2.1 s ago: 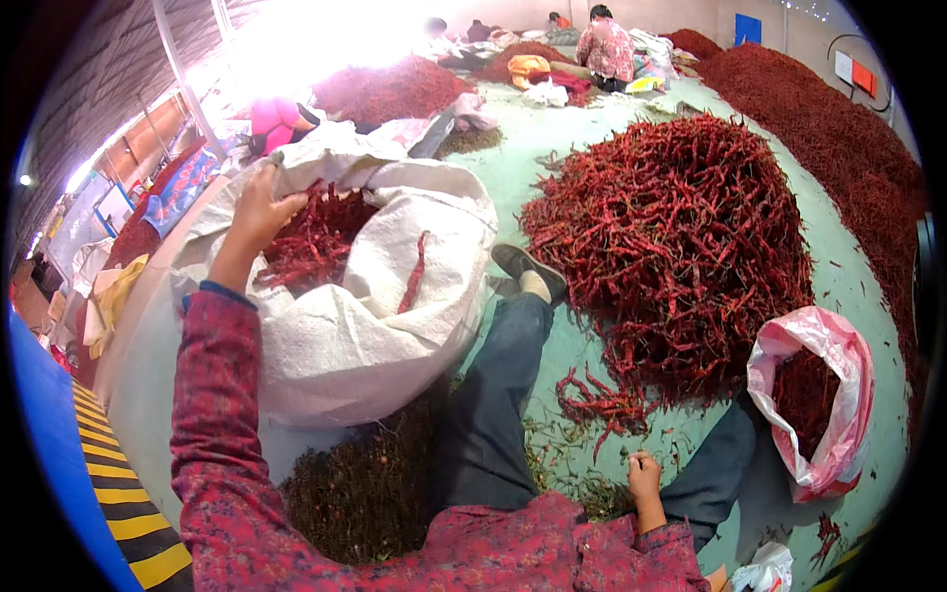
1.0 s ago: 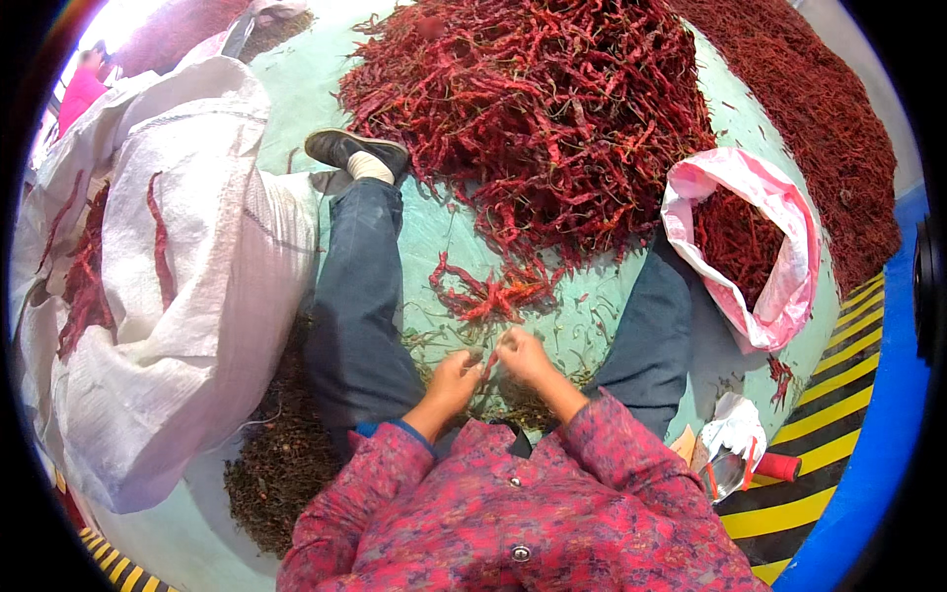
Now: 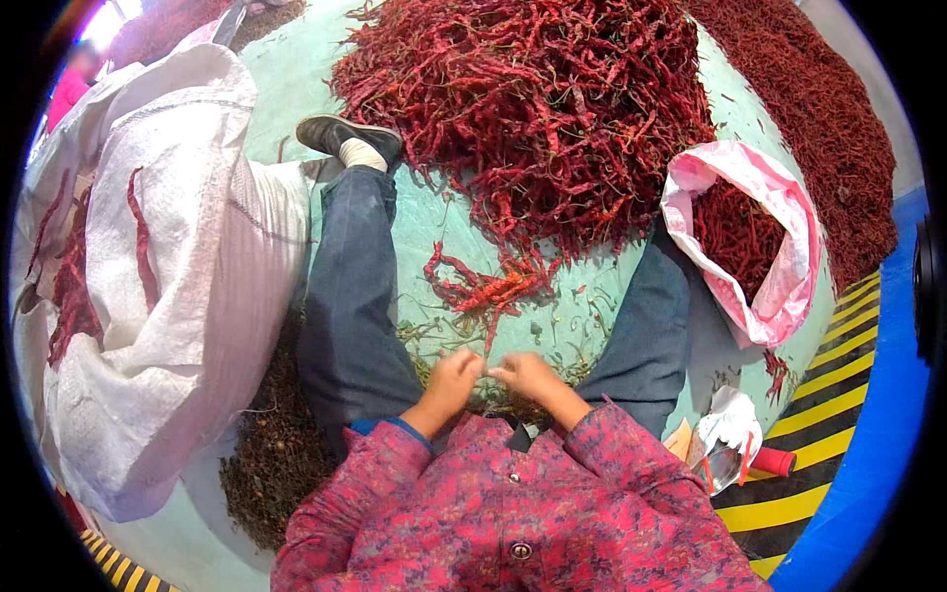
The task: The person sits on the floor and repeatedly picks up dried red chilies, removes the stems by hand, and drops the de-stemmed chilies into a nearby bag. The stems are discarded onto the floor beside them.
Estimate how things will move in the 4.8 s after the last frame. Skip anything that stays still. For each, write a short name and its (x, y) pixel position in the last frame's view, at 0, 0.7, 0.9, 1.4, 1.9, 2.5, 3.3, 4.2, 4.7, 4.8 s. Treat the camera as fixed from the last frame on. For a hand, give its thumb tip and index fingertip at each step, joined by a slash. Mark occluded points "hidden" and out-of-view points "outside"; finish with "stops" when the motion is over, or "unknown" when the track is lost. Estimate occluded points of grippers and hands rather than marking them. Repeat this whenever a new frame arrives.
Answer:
bunch of dried red chilies: hidden hidden hidden hidden (459, 341) (466, 366) (452, 379) (457, 379) stops
left hand: (483, 364)/(477, 372) (492, 379)/(488, 375) (492, 388)/(491, 383) (494, 361)/(484, 362) (470, 339)/(470, 344) (485, 372)/(484, 375) (467, 355)/(466, 359) (464, 347)/(461, 353) (473, 347)/(481, 349) (473, 353)/(477, 356)
right hand: (494, 368)/(508, 369) (500, 382)/(505, 375) (505, 386)/(506, 382) (497, 319)/(505, 306) (476, 324)/(479, 324) (493, 353)/(502, 357) (510, 306)/(520, 302) (525, 290)/(536, 287) (485, 388)/(488, 382) (489, 374)/(491, 369)

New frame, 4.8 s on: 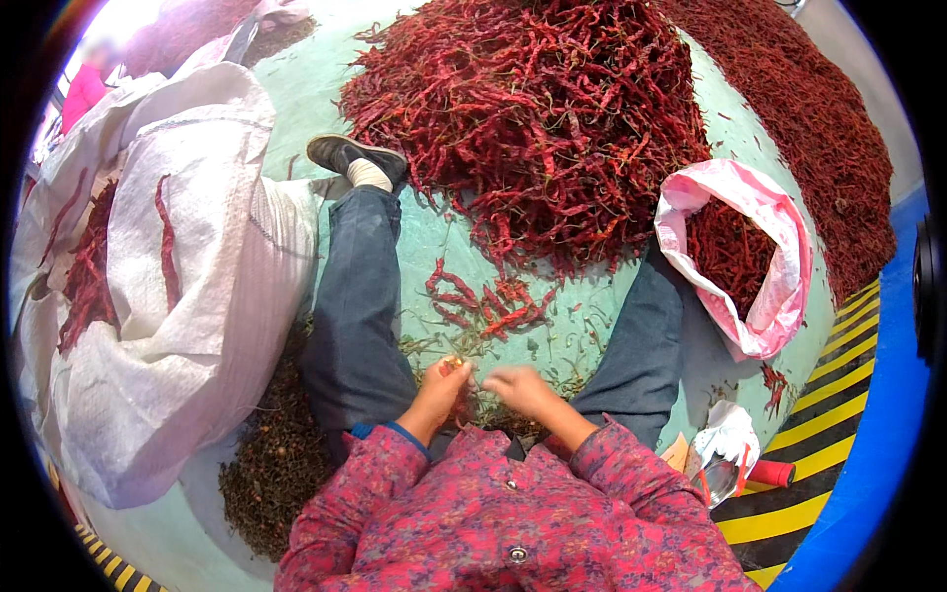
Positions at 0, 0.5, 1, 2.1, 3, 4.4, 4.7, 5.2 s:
bunch of dried red chilies: (460, 391) (475, 385) (468, 379) (451, 388) (475, 379) (462, 381) (474, 397) (455, 394)
left hand: (470, 366)/(474, 369) (484, 383)/(474, 386) (481, 377)/(470, 382) (463, 360)/(460, 364) (491, 381)/(490, 385) (475, 380)/(473, 385) (485, 391)/(479, 393) (473, 373)/(469, 374)
right hand: (485, 387)/(487, 382) (487, 358)/(491, 372) (503, 301)/(515, 290) (502, 366)/(500, 369) (505, 357)/(515, 360) (478, 372)/(483, 373) (495, 362)/(497, 366) (527, 322)/(529, 317)

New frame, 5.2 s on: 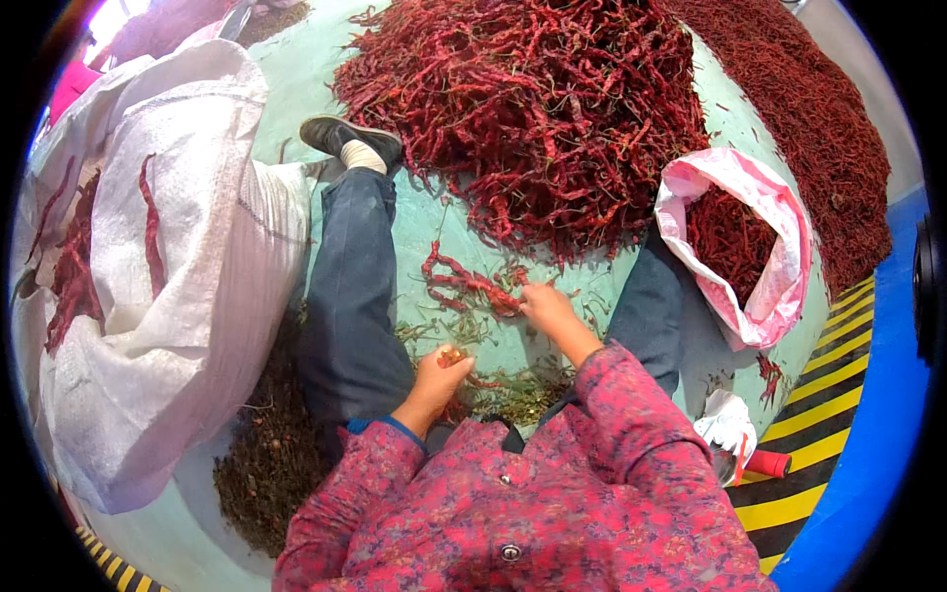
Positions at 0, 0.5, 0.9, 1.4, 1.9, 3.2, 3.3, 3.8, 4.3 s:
bunch of dried red chilies: (453, 382) (477, 377) (462, 367) (464, 376) (464, 386) (463, 389) (463, 389) (460, 391) (455, 386)
left hand: (471, 360)/(466, 361) (487, 380)/(478, 379) (478, 365)/(464, 371) (475, 361)/(464, 369) (474, 361)/(474, 362) (477, 367)/(476, 370) (476, 365)/(475, 369) (473, 362)/(471, 363) (467, 360)/(466, 359)
right hand: (525, 307)/(526, 302) (498, 377)/(497, 374) (478, 349)/(483, 354) (483, 337)/(485, 353) (495, 327)/(491, 344) (484, 357)/(475, 351) (483, 362)/(476, 351) (535, 332)/(525, 325) (556, 287)/(552, 274)

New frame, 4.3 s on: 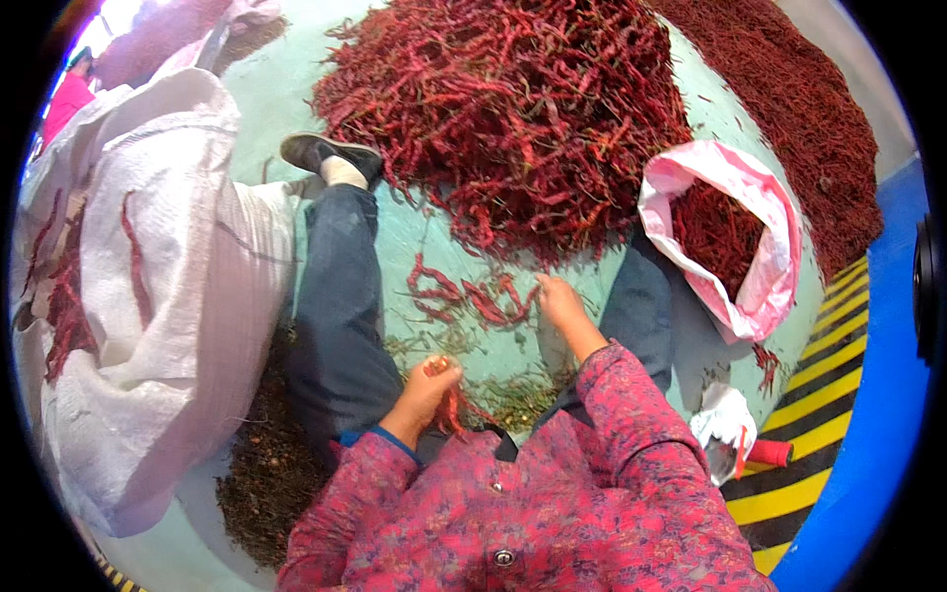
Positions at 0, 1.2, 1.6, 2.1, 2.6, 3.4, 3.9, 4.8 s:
bunch of dried red chilies: (448, 398) (468, 402) (459, 400) (458, 395) (459, 398) (461, 394) (460, 393) (471, 403)
dark red dried chili: hidden hidden (482, 302) (482, 302) (482, 302) (483, 304) (494, 328) (488, 376)
left hand: (460, 372)/(458, 371) (478, 385)/(471, 387) (466, 371)/(463, 368) (456, 361)/(461, 356) (470, 365)/(468, 362) (470, 360)/(469, 358) (467, 355)/(468, 354) (483, 391)/(480, 387)
right hand: (547, 294)/(542, 281) (482, 366)/(484, 363) (511, 301)/(521, 301) (477, 388)/(484, 382) (476, 356)/(478, 358) (490, 327)/(507, 324) (491, 360)/(489, 365) (493, 390)/(499, 385)

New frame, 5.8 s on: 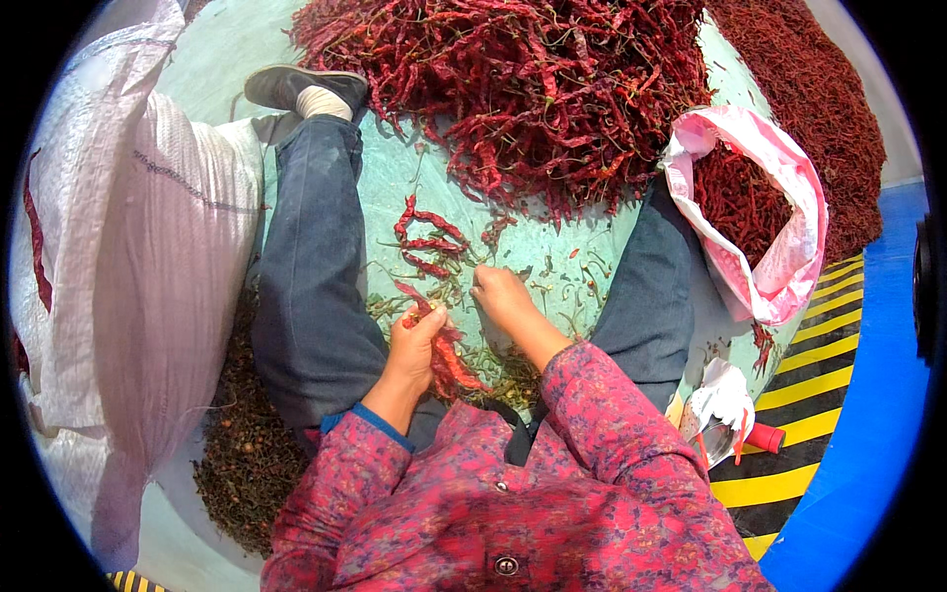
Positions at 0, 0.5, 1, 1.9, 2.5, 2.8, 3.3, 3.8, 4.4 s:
bunch of dried red chilies: (444, 357) (447, 357) (449, 356) (463, 370) (463, 380) (466, 378) (465, 377) (476, 383) (472, 375)
wrinkled dried red chili: (438, 223) (438, 223) (438, 223) (483, 294) (464, 326) (464, 319) (477, 328) (503, 341) (496, 340)
left hand: (442, 310)/(441, 310) (447, 310)/(446, 310) (450, 311)/(450, 309) (482, 340)/(477, 338) (480, 351)/(485, 347) (483, 347)/(486, 343) (491, 357)/(486, 359) (502, 389)/(490, 386) (498, 376)/(491, 378)
right hand: (475, 291)/(483, 285) (490, 243)/(496, 235) (502, 268)/(503, 263) (487, 319)/(490, 328) (480, 335)/(489, 334) (481, 331)/(494, 330) (489, 328)/(496, 337) (500, 281)/(503, 275) (478, 283)/(481, 275)

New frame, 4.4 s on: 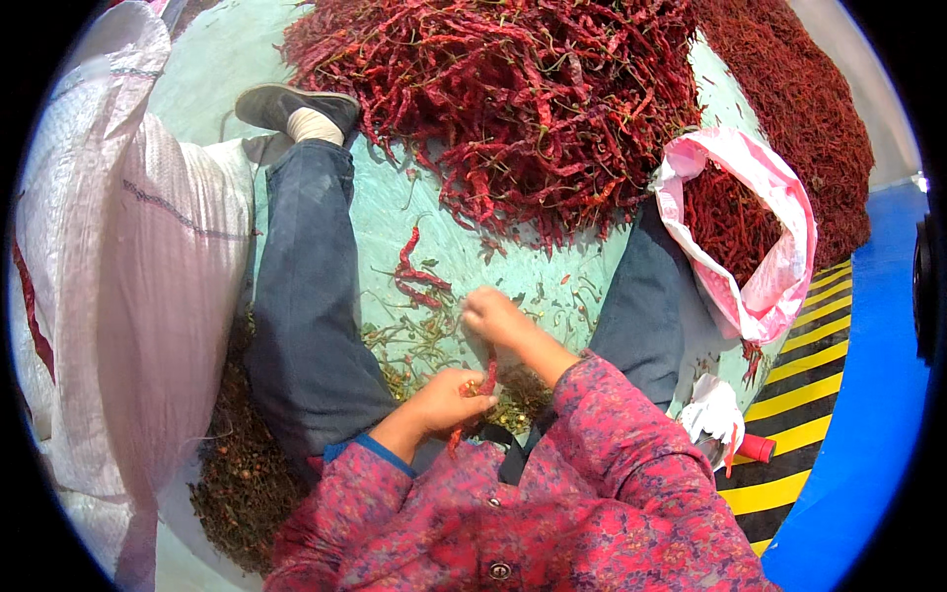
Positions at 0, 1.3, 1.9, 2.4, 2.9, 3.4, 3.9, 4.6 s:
bunch of dried red chilies: (466, 403) (439, 386) (457, 409) (459, 390) (471, 393) (460, 445) hidden hidden
wrinkled dried red chili: (491, 371) (414, 326) hidden hidden hidden hidden hidden hidden
left hand: (492, 403)/(485, 404) (442, 345)/(441, 337) (470, 367)/(470, 364) (482, 368)/(478, 363) (494, 373)/(487, 368) (511, 438)/(486, 407) (109, 442)/(44, 350) (421, 303)/(422, 289)
right hand: (470, 309)/(473, 302) (507, 380)/(501, 372) (471, 386)/(479, 379) (489, 355)/(487, 352) (503, 361)/(506, 363) (540, 319)/(532, 329) (510, 339)/(510, 340) (504, 355)/(500, 347)

